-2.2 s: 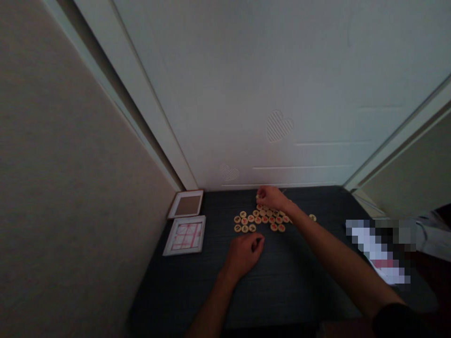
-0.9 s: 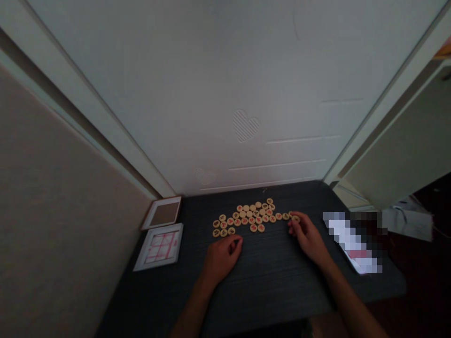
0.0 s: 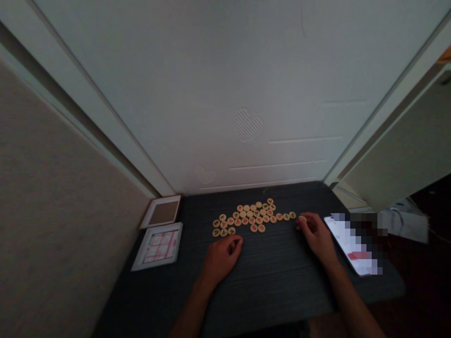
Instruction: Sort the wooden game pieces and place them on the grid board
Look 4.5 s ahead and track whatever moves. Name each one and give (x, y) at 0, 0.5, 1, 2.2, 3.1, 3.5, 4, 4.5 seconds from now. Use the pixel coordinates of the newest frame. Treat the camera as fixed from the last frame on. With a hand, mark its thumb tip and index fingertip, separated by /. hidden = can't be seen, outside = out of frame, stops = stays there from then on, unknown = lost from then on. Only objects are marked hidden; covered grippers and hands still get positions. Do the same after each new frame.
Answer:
round wooden chess piece, red character: (240, 208) (240, 208) (240, 208) (236, 201) (242, 200) (269, 233) (273, 240) (275, 235)
left hand: (240, 243)/(243, 242) (240, 243)/(243, 242) (240, 243)/(242, 243) (238, 200)/(236, 200) (245, 201)/(242, 198) (272, 233)/(269, 230) (274, 238)/(273, 236) (272, 236)/(277, 242)
right hand: (301, 220)/(301, 216) (296, 222)/(300, 223) (294, 221)/(298, 222) (300, 220)/(297, 219) (301, 220)/(298, 219) (281, 242)/(279, 240) (273, 247)/(270, 238) (276, 243)/(273, 233)

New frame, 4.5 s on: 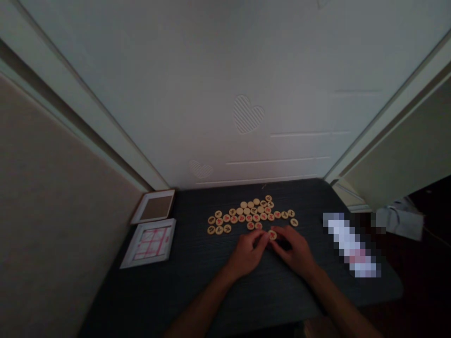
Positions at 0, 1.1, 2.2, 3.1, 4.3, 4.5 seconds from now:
round wooden chess piece, red character: (272, 235) (282, 225) (287, 226) stops
left hand: (270, 236)/(275, 242) (270, 237)/(273, 245) (271, 239)/(274, 246) (271, 239)/(273, 245) (243, 209)/(241, 203) (243, 208)/(241, 203)
right hand: (273, 243)/(271, 232) (282, 234)/(282, 222) (284, 228)/(289, 220) (289, 230)/(288, 223) (297, 225)/(293, 222) (298, 225)/(294, 223)

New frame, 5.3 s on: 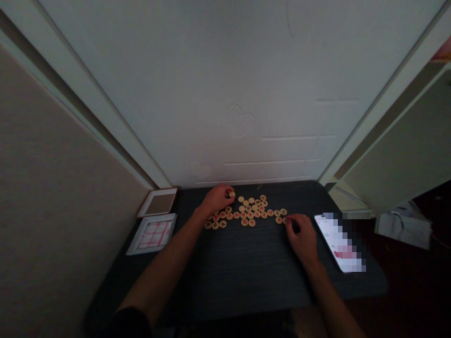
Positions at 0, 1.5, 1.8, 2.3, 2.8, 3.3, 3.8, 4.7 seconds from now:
round wooden chess piece: (232, 194) hidden (261, 240) (258, 238) (258, 237) (271, 224) (270, 222) (271, 220)
left hand: (234, 198)/(235, 193) (260, 249)/(262, 241) (261, 244)/(261, 242) (257, 236)/(259, 235) (257, 236)/(258, 234) (255, 236)/(257, 231) (257, 240)/(260, 240) (257, 240)/(259, 241)
right hand: (290, 221)/(287, 219) (262, 240)/(264, 249) (262, 239)/(263, 249) (256, 245)/(262, 245) (258, 244)/(257, 235) (270, 230)/(272, 221) (271, 227)/(273, 219) (274, 226)/(273, 222)

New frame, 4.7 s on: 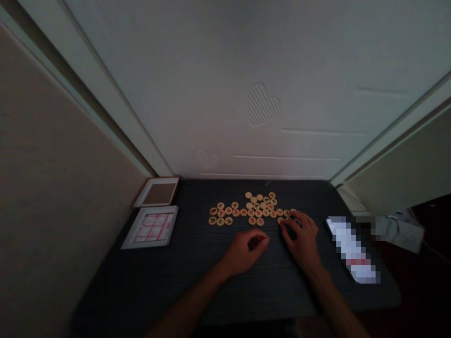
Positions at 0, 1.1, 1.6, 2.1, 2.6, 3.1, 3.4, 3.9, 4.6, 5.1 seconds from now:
round wooden chess piece: (235, 205) (234, 202) (233, 195) (239, 206) (239, 225) (237, 222) stops
round wooden chess piece: (248, 195) (248, 195) (248, 195) (248, 195) (248, 195) (248, 195) (248, 195) (249, 194) (260, 205) (261, 227)
left hand: (268, 242)/(269, 243) (237, 202)/(233, 200) (236, 199)/(233, 196) (244, 207)/(242, 206) (242, 228)/(243, 228) (240, 227)/(241, 225) (240, 225)/(241, 222) (250, 195)/(254, 192) (261, 211)/(266, 203) (262, 233)/(267, 229)
right hand: (284, 227)/(283, 223) (290, 225)/(288, 222) (291, 225)/(289, 222) (292, 226)/(290, 222) (291, 226)/(289, 223) (291, 226)/(289, 222) (292, 226)/(290, 222) (292, 225)/(290, 222) (290, 230)/(287, 226) (274, 239)/(272, 228)

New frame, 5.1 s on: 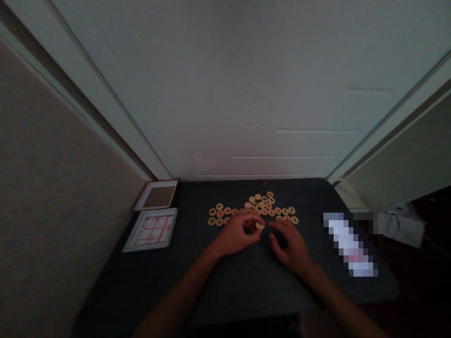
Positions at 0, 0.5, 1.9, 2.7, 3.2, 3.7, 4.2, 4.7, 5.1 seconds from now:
round wooden chess piece: (259, 225) (243, 207) (251, 216) (246, 212) (261, 203) (294, 207) (271, 224) stops
left hand: (260, 231)/(265, 227) (244, 211)/(245, 205) (248, 214)/(247, 214) (250, 213)/(249, 214) (249, 213)/(254, 217) (264, 237)/(264, 243) stops
right hand: (272, 237)/(269, 225) (252, 211)/(246, 205) (250, 221)/(247, 210) (252, 219)/(246, 206) (262, 209)/(259, 198) (289, 210)/(289, 199) (273, 230)/(269, 224) stops

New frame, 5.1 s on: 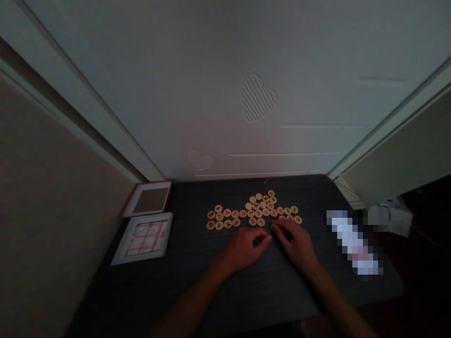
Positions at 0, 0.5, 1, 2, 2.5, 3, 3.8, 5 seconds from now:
round wooden chess piece: (248, 206) (248, 206) (248, 206) (248, 204) (247, 203) (245, 199) (255, 211) (259, 220)
left hand: (269, 239)/(269, 244) (269, 239)/(268, 245) (269, 240)/(269, 245) (255, 204)/(248, 199) (249, 203)/(245, 199) (246, 206)/(245, 196) (258, 214)/(257, 210) (261, 219)/(262, 226)
right hand: (276, 230)/(273, 225) (277, 234)/(274, 229) (279, 232)/(273, 223) (272, 200)/(272, 189) (269, 201)/(271, 187) (271, 202)/(273, 189) (267, 214)/(261, 206) (258, 227)/(258, 216)

